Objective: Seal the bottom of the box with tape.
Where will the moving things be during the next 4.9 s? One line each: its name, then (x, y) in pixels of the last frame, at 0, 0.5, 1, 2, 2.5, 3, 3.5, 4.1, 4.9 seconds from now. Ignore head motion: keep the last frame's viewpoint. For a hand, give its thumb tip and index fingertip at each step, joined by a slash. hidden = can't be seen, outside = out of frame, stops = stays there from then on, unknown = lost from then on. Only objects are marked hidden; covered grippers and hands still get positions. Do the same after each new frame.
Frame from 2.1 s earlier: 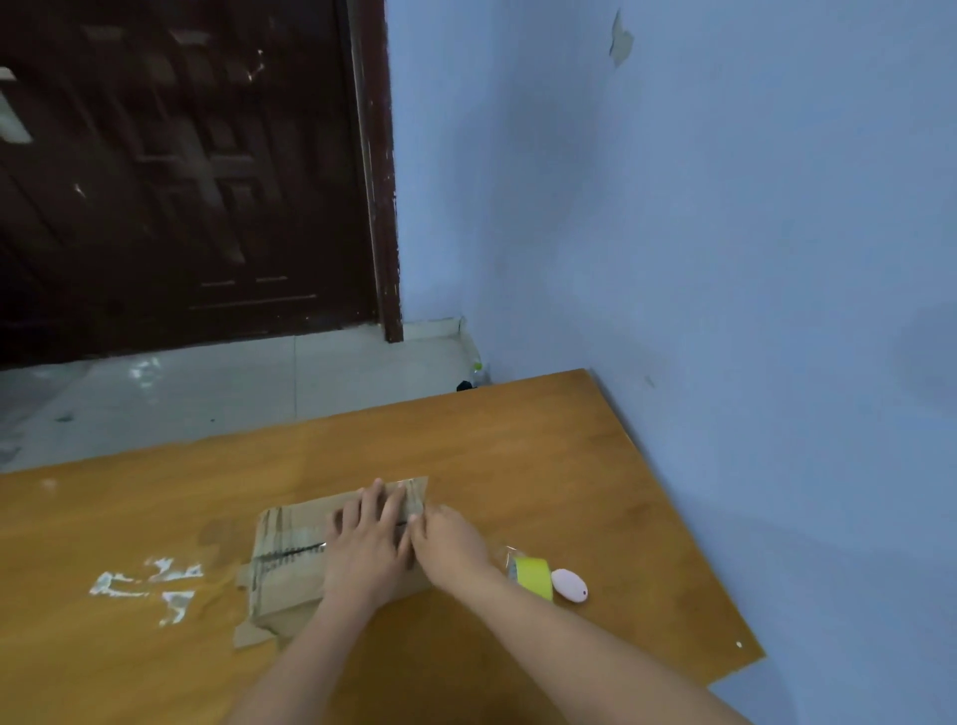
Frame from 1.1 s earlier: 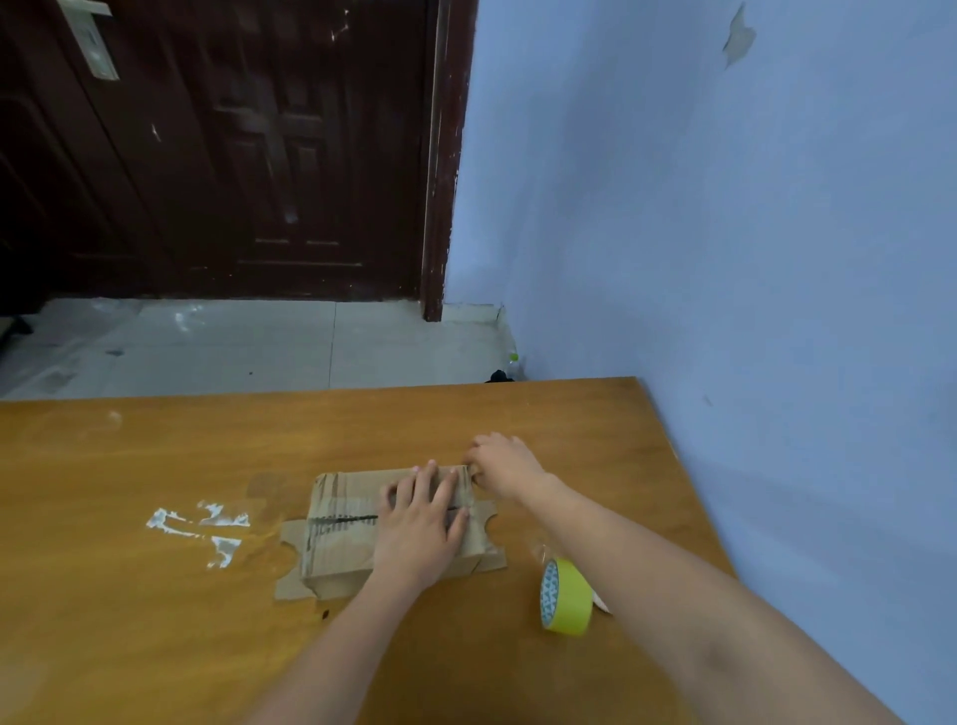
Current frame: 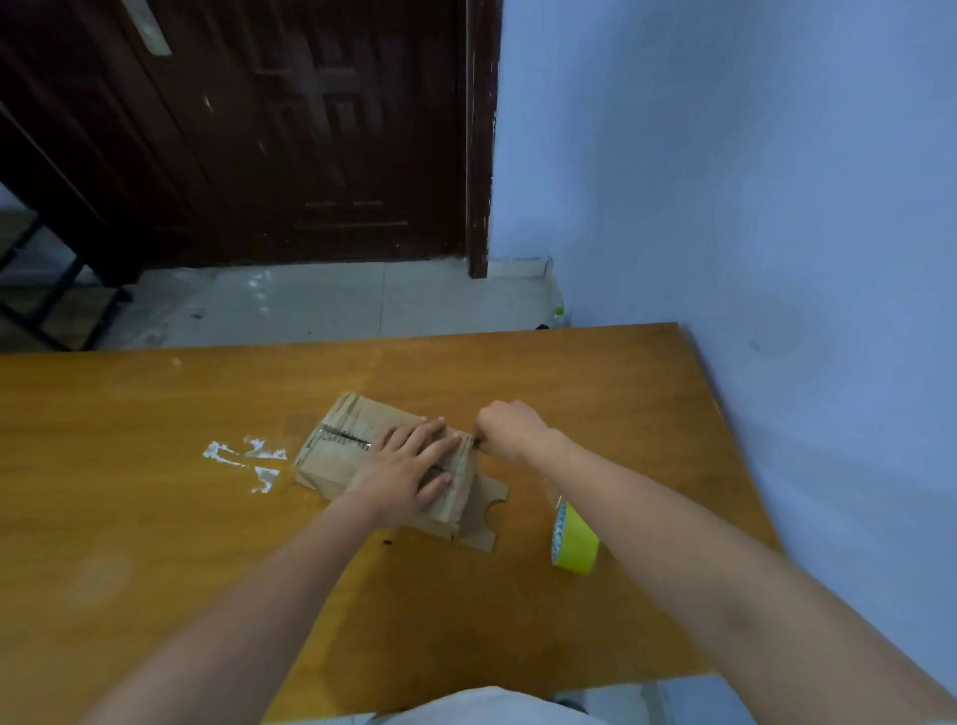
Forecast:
right hand: (483, 434)/(486, 441) (493, 449)/(491, 448) (485, 443)/(488, 447) (457, 491)/(471, 455) (465, 488)/(459, 463) (450, 457)/(439, 445) (481, 469)/(480, 478) (466, 534)/(471, 516) (455, 532)/(465, 512)

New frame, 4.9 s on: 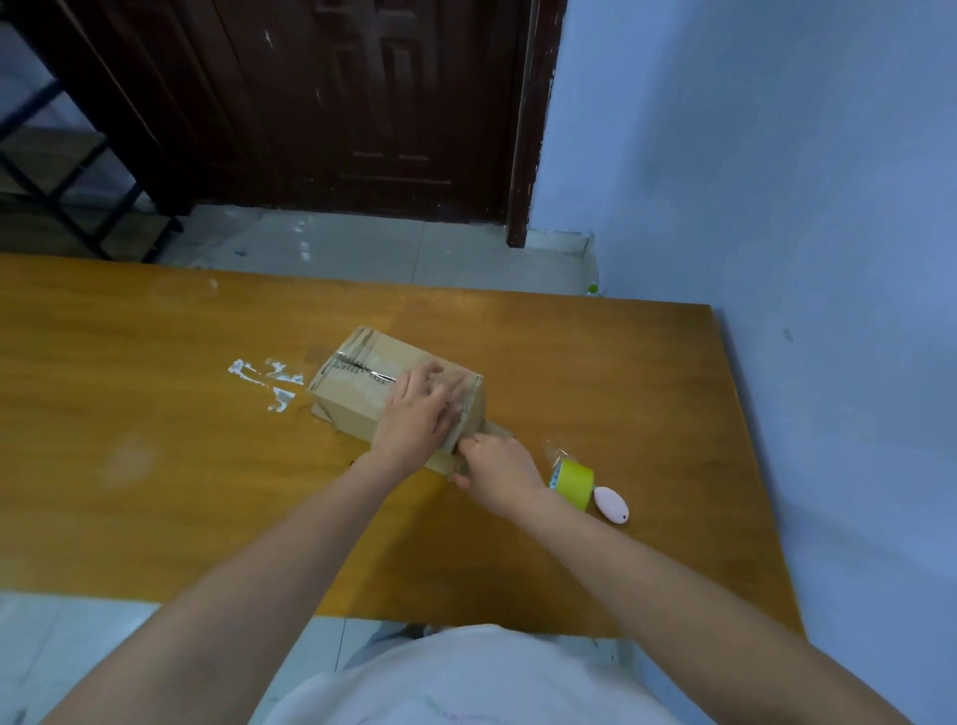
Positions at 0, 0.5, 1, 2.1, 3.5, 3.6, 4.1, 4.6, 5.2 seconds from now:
brown cardboard box: (398, 396) (403, 398) (405, 400) (405, 401) (402, 404) (404, 407) (416, 408) (417, 402) (404, 404)
left hand: (454, 405)/(458, 377) (419, 472)/(440, 437) (417, 472)/(441, 433) (411, 469)/(440, 435) (432, 464)/(443, 433) (440, 459)/(445, 432) (450, 456)/(432, 423) (404, 455)/(408, 414) (434, 422)/(383, 366)
right hand: (448, 468)/(462, 452) (446, 469)/(458, 452) (451, 452)/(458, 453) (456, 442)/(461, 442) (449, 424)/(441, 405) (452, 398)/(444, 376) (500, 400)/(469, 380) (474, 427)/(461, 372) (409, 495)/(394, 465)

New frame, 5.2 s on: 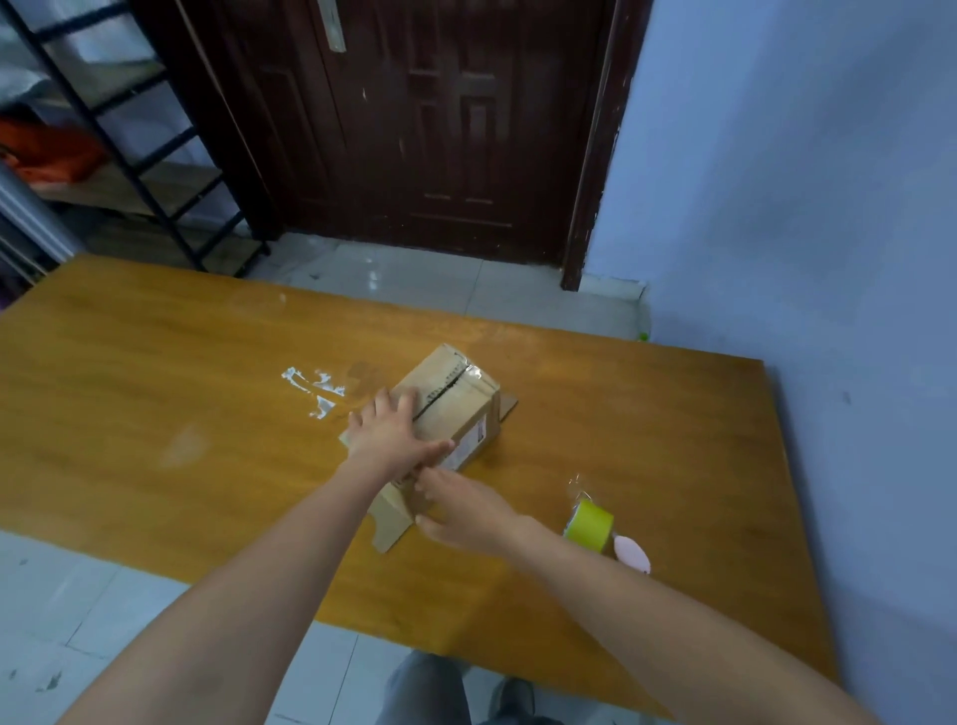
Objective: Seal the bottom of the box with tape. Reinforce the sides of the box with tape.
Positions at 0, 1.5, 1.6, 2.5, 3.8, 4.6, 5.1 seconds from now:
yellow tape roll: (588, 528) (570, 532) (570, 529) (558, 519) (548, 305) (547, 311) (495, 412)
left hand: (455, 442)/(415, 384) (488, 437)/(507, 406) (492, 441)/(509, 413) (558, 497)/(548, 501) (539, 216)/(552, 240) (570, 211)/(575, 244) (560, 302)/(550, 333)
right hand: (420, 511)/(411, 479) (591, 485)/(607, 506) (589, 489)/(596, 504) (588, 491)/(592, 496) (592, 282)/(590, 286) (602, 290)/(584, 308) (538, 385)/(547, 428)

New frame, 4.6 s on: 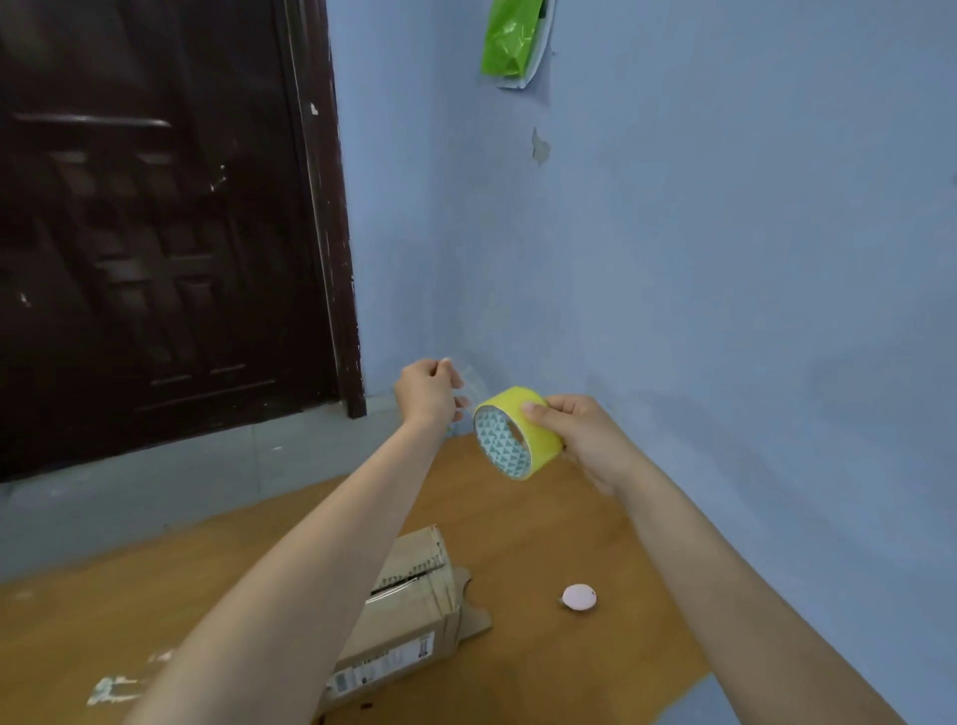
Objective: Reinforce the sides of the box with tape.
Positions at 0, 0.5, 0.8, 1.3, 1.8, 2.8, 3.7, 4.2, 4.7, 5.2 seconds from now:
yellow tape roll: (517, 433) (511, 528) (516, 573) (475, 612) (474, 631) (473, 644) stops
left hand: (440, 359)/(456, 381) (450, 427)/(454, 455) (449, 450)/(449, 478) (419, 491)/(418, 519) (425, 504)/(419, 535) (423, 505)/(418, 530) (422, 505)/(419, 534) (425, 506)/(420, 537) (426, 515)/(421, 533) (414, 536)/(414, 552)
right hand: (520, 405)/(514, 421) (497, 495)/(529, 522) (496, 525)/(524, 556) (470, 616)/(467, 617) (468, 621)/(463, 625) (462, 621)/(459, 634) stops

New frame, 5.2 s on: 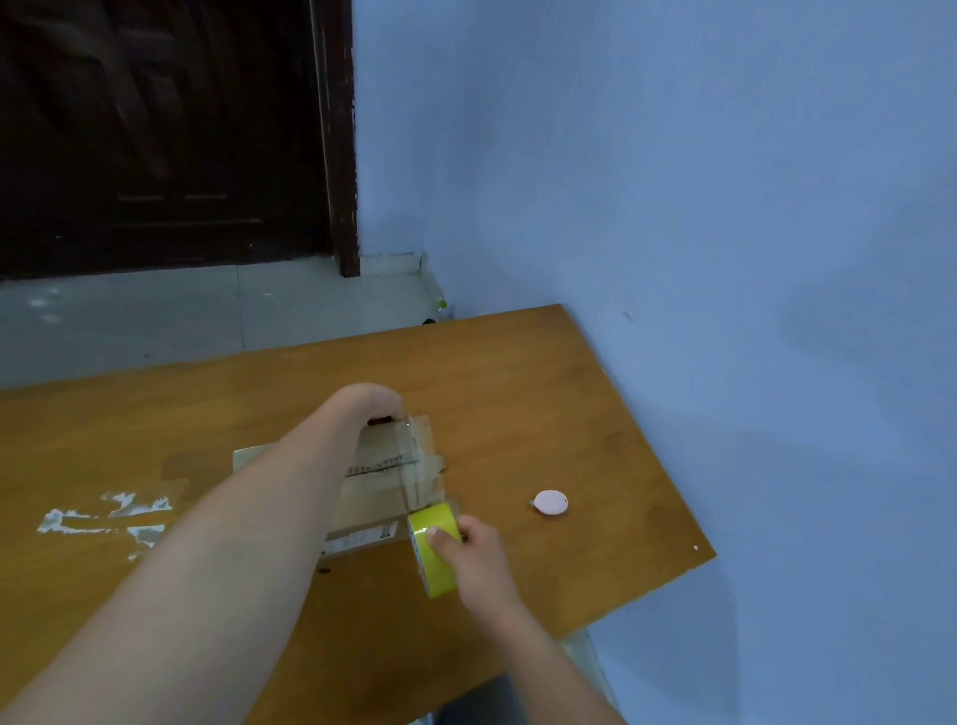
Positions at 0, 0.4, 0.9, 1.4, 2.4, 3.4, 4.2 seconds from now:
brown cardboard box: (344, 493) (346, 497) (319, 469) (319, 469) (334, 464) (341, 471) (346, 473)
yellow tape roll: (435, 549) (434, 548) (430, 507) (429, 506) (430, 507) (420, 540) (431, 536)
left hand: (389, 423)/(388, 439) (384, 411)/(379, 427) (391, 429)/(392, 402) (395, 452)/(389, 409) (392, 470)/(392, 419) (398, 474)/(395, 417) (432, 527)/(400, 441)
right hand: (429, 526)/(420, 536) (424, 526)/(421, 536) (420, 495)/(415, 499) (419, 498)/(414, 498) (418, 501)/(416, 506) (410, 507)/(424, 547) (432, 524)/(415, 548)

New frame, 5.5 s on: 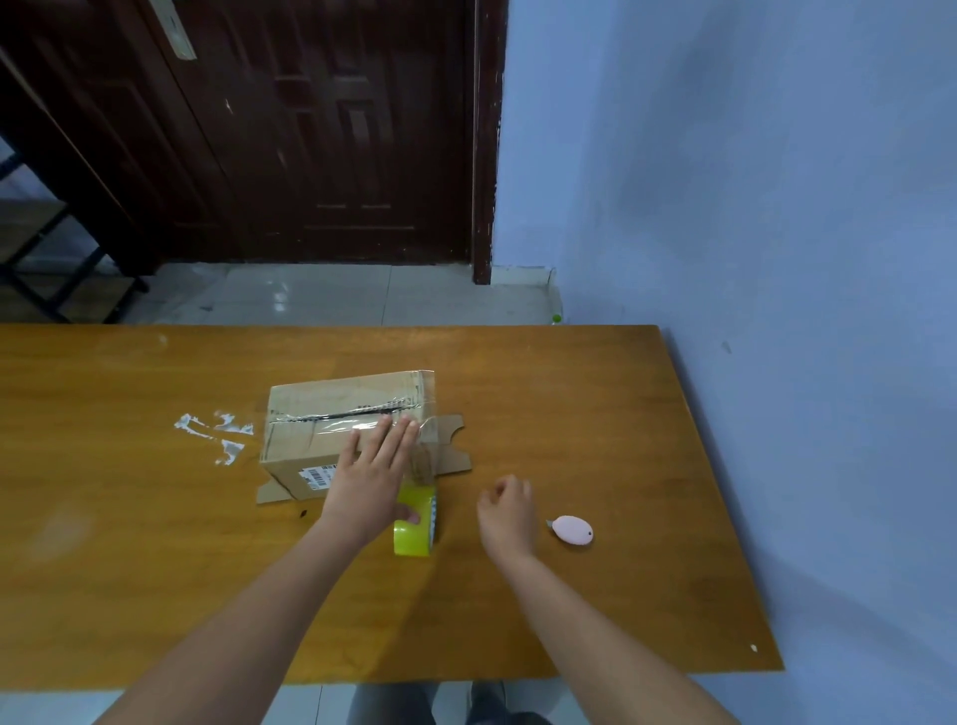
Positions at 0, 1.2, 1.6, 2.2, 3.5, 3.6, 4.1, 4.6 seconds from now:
small pink oval cutter: (571, 531) (444, 478) (442, 474) (437, 472) (530, 514) stops
left hand: (425, 510)/(408, 418) (430, 510)/(405, 417) (430, 511)/(405, 418) (431, 506)/(407, 417) (432, 511)/(405, 418) (431, 513)/(407, 418) (422, 453)/(417, 426) (414, 461)/(404, 437)
right hand: (482, 489)/(486, 492) (429, 486)/(443, 466) (425, 481)/(439, 466) (421, 475)/(434, 461) (419, 482)/(429, 474) (419, 485)/(419, 483) (418, 495)/(420, 495) (425, 505)/(422, 505)

